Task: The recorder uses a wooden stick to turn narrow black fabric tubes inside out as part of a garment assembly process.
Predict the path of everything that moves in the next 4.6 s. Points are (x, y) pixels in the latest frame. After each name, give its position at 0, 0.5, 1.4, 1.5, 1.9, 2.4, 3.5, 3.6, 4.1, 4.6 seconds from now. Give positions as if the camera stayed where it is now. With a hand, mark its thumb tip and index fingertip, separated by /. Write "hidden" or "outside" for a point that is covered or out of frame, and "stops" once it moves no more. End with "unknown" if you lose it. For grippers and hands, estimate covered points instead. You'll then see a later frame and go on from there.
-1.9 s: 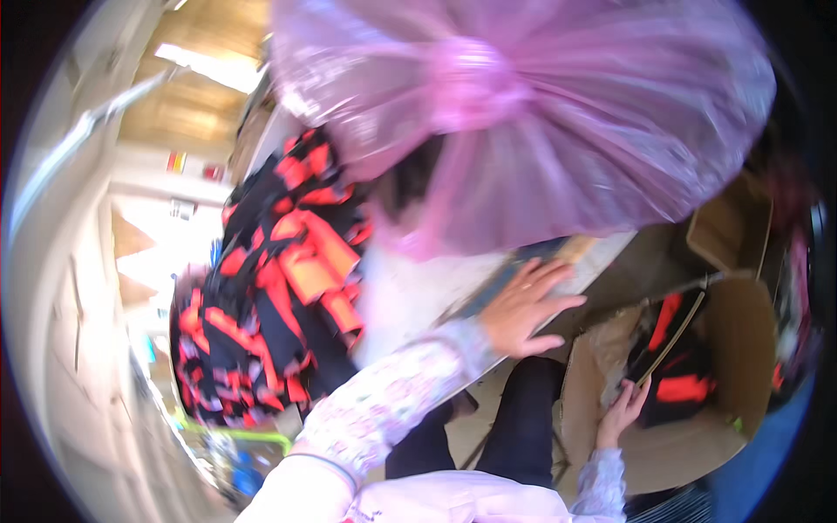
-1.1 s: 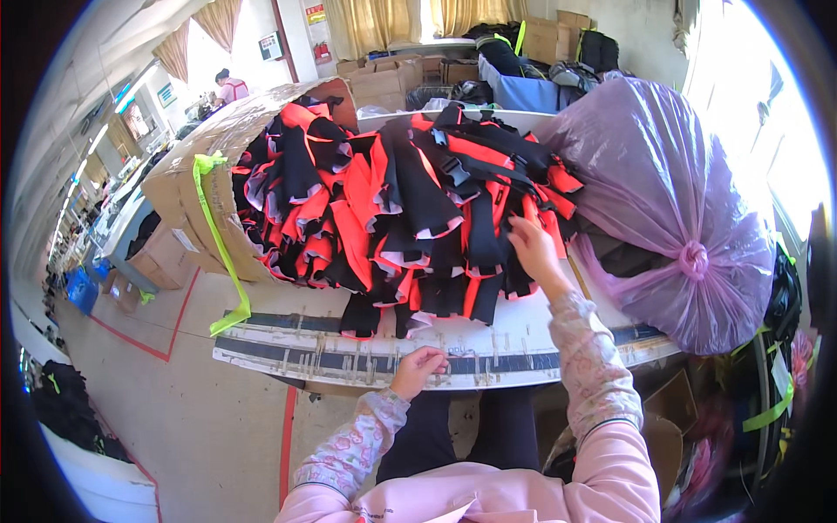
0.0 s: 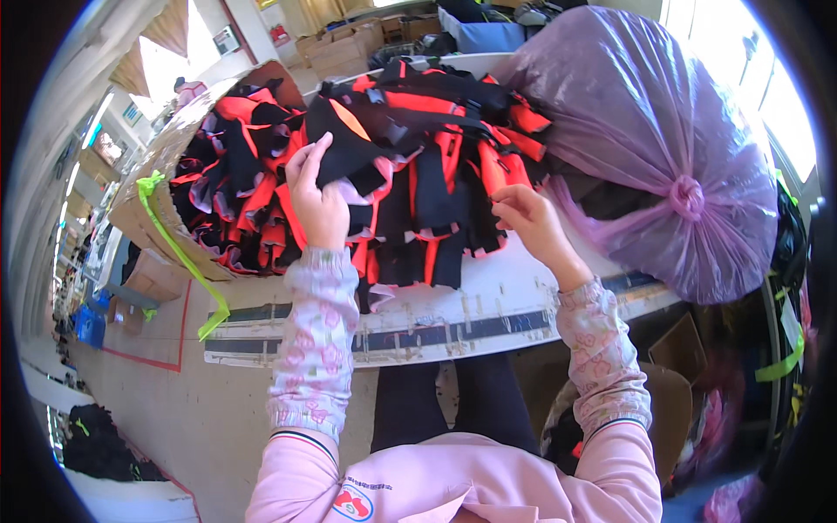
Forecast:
wooden stick: (574, 263) (574, 263) (574, 263) (574, 263) (574, 263) (591, 259) (582, 318) (586, 334) (529, 386) (510, 374)
black and orange fabric tube with buckle strap: (344, 141) (516, 309) (500, 319) (499, 317) (500, 317) (504, 313) (509, 316) (508, 315) (510, 316) (504, 315)
left hand: (340, 188)/(338, 142) (500, 352)/(504, 326) (498, 355)/(509, 353) (500, 355)/(512, 353) (501, 354)/(513, 352) (509, 355)/(520, 352) (513, 352)/(524, 350) (512, 352)/(524, 351) (514, 357)/(525, 361) (517, 361)/(524, 364)
right hand: (497, 210)/(496, 202) (522, 320)/(530, 312) (498, 303)/(505, 284) (483, 322)/(497, 289) (494, 322)/(504, 287) (597, 298)/(602, 288) (575, 359)/(573, 357) (580, 405)/(573, 405) (557, 428)/(553, 441) (519, 385)/(513, 398)

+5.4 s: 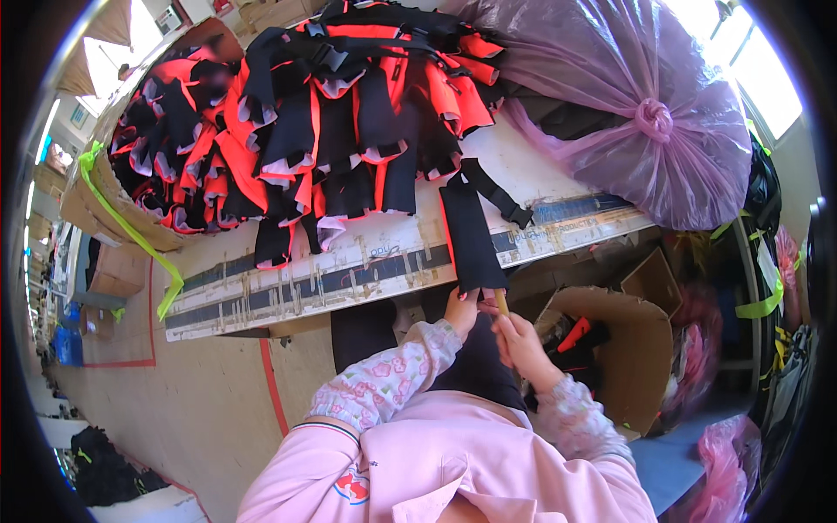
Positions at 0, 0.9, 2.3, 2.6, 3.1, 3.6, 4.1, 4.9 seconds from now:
wooden stick: (501, 299) (535, 158) (537, 169) stops
black and orange fabric tube with buckle strap: (469, 235) (471, 238) (474, 238) (474, 207) (479, 221) stops
gray tapered foam pad: hidden hidden (567, 94) (510, 298) (506, 340) (491, 293) hidden hidden
left hand: (477, 280)/(490, 285) (473, 284)/(487, 294) (478, 286)/(490, 290) (481, 273)/(490, 273) (483, 261)/(498, 262) (473, 262)/(498, 268) (482, 268)/(491, 264) (473, 278)/(480, 266)
right hand: (505, 323)/(502, 337) (561, 194)/(571, 199) (582, 111)/(576, 107) (567, 321)/(556, 324) (551, 366)/(540, 369) (524, 307)/(516, 290) (489, 294)/(487, 268) (478, 294)/(476, 278)

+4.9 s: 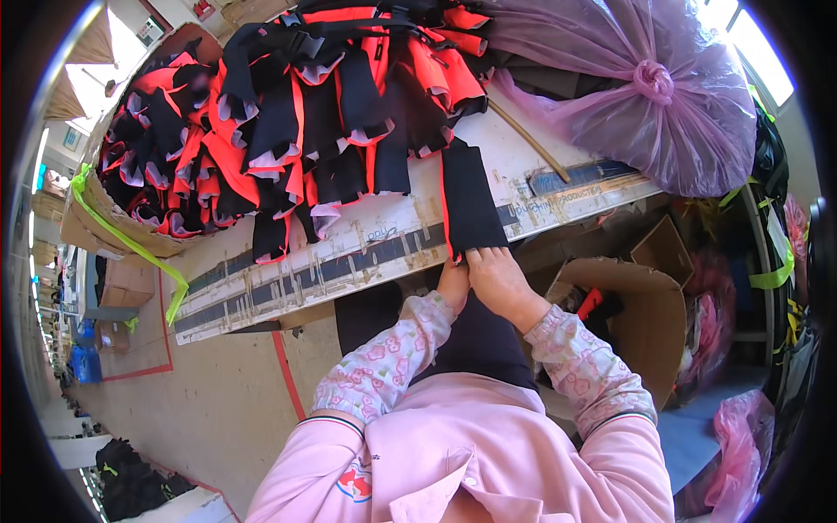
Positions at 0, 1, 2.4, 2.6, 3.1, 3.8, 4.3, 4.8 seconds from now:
black and orange fabric tube with buckle strap: (471, 201) (467, 212) (446, 209) (462, 202) (456, 203) (452, 211) (460, 225) (464, 219)
left hand: (471, 255)/(477, 243) (478, 268)/(487, 272) (469, 262)/(473, 265) (471, 256)/(472, 256) (439, 256)/(460, 271) (456, 282)/(461, 278) (466, 270)/(469, 274) (461, 277)/(469, 278)
right hand: (476, 272)/(473, 256) (469, 274)/(465, 271) (471, 281)/(463, 268) (485, 262)/(467, 237) (471, 272)/(460, 262) (444, 275)/(453, 226) (439, 174)/(450, 146) (477, 291)/(470, 272)

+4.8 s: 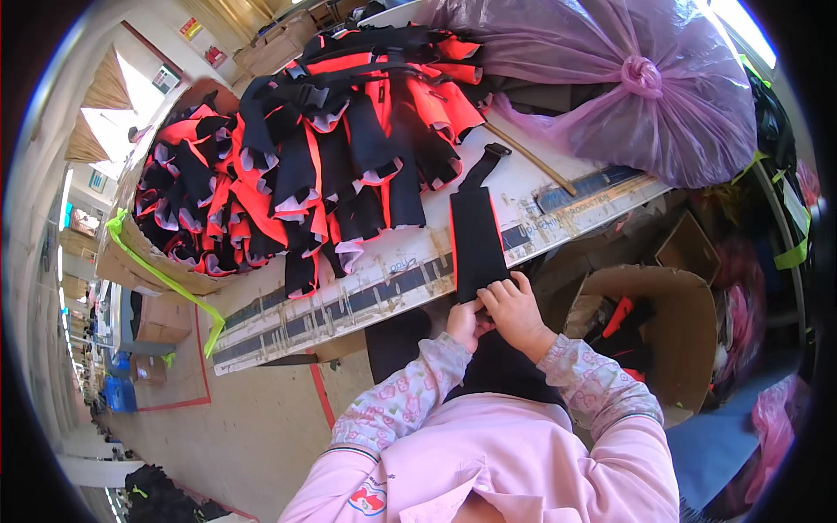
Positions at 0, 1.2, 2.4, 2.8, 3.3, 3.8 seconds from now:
black and orange fabric tube with buckle strap: (477, 243) (549, 265) hidden hidden hidden hidden
black and orange fabric tube with buckle strap: (370, 139) (370, 139) (435, 185) (469, 192) (641, 35) (489, 204)
left hand: (480, 298)/(488, 298) (513, 266)/(522, 234) (449, 239)/(445, 227) (427, 216)/(415, 189) (389, 181)/(370, 166) (497, 289)/(499, 262)
right hand: (493, 309)/(485, 292) (581, 314)/(582, 296) (515, 251)/(512, 197) (533, 217)/(496, 182) (694, 83)/(706, 50) (546, 239)/(522, 207)

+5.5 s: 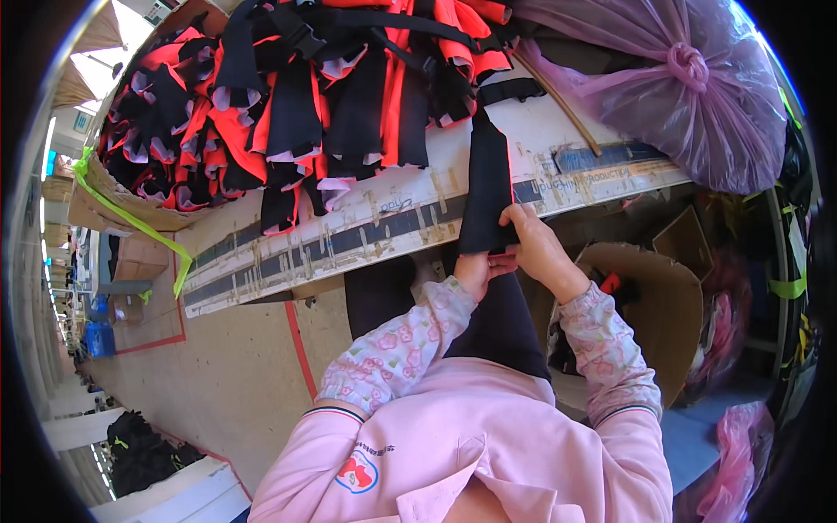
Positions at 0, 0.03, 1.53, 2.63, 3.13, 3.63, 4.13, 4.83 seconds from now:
wooden stick: (560, 102) (560, 102) (561, 105) (514, 259) (520, 292) (526, 302) (535, 292) (523, 280)
black and orange fabric tube with buckle strap: (488, 190) (488, 190) (505, 191) (496, 190) (498, 194) (500, 196) (503, 190) (489, 189)
left hand: (491, 230)/(507, 234) (490, 229)/(507, 234) (506, 236)/(522, 236) (515, 250)/(519, 246) (510, 242)/(517, 243) (509, 242)/(518, 243) (514, 236)/(523, 238) (500, 237)/(510, 239)
right hand: (521, 245)/(513, 221) (521, 246)/(512, 222) (585, 161)/(585, 159) (525, 269)/(520, 287) (538, 343)/(529, 361) (537, 358)/(525, 374) (540, 351)/(530, 367) (535, 340)/(531, 354)

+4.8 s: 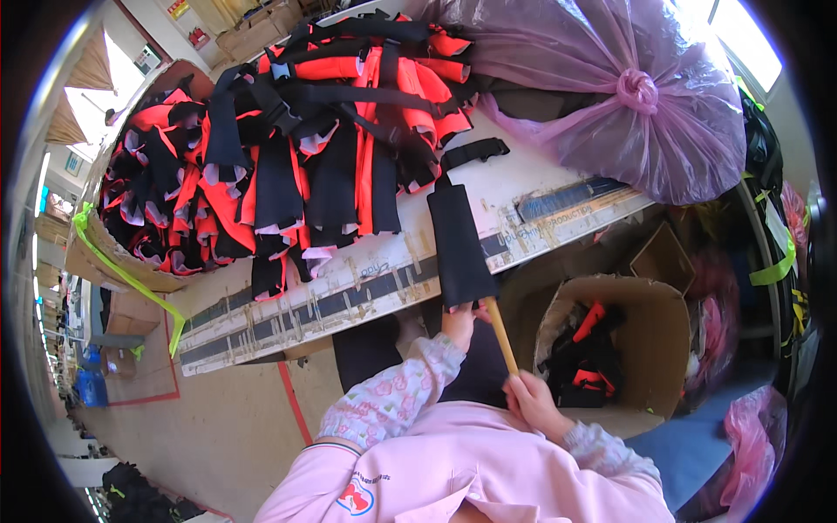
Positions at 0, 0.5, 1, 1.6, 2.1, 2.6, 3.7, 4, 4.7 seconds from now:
wooden stick: (498, 327) (515, 172) (534, 179) stops
black and orange fabric tube with buckle strap: (459, 246) (450, 239) (454, 243) (463, 220) (483, 234) (479, 239) (463, 238) stops
gray tapered foam pad: hidden (529, 105) (531, 105) (516, 335) hidden hidden hidden hidden hidden
left hand: (473, 290)/(483, 290) (460, 283)/(472, 288) (463, 289)/(472, 289) (480, 262)/(489, 256) (504, 284)/(507, 275) (488, 295)/(487, 283) (480, 286)/(480, 280) (474, 283)/(478, 277) (463, 286)/(470, 292)
right hand: (517, 380)/(515, 394) (570, 204)/(578, 201) (547, 108)/(557, 113) (568, 358)/(553, 347) (497, 292)/(493, 282) (477, 296)/(474, 289) (478, 296)/(463, 280) (479, 299)/(463, 276) (438, 253)/(451, 210)

